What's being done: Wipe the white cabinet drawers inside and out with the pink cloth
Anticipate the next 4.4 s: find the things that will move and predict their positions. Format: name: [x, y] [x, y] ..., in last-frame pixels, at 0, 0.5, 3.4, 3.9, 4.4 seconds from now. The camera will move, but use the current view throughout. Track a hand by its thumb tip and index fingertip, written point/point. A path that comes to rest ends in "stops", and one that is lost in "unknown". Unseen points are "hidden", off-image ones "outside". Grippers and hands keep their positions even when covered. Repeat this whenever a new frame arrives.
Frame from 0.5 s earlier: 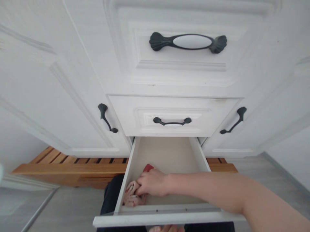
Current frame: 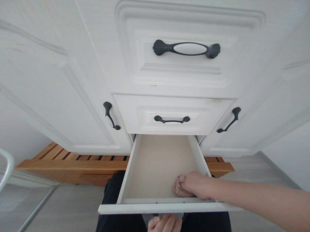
pink cloth: [181, 186] [130, 189] [148, 140] [206, 140] [133, 139]
white drawer with black handle: hidden [170, 208] [166, 147] stops
right hand: [171, 195]/[169, 188] [144, 198]/[128, 195] [151, 144]/[142, 142] [211, 148]/[204, 140] [133, 145]/[119, 141]

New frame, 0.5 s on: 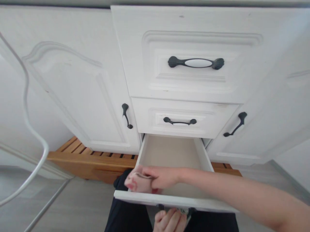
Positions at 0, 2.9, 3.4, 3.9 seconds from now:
pink cloth: [139, 182] [156, 140] [212, 144] [142, 138]
white drawer with black handle: [175, 204] [172, 147] stops
left hand: [180, 217]/[185, 217] [154, 213]/[157, 201] unknown
right hand: [152, 192]/[138, 187] [159, 144]/[151, 142] [217, 152]/[210, 144] [142, 144]/[131, 139]

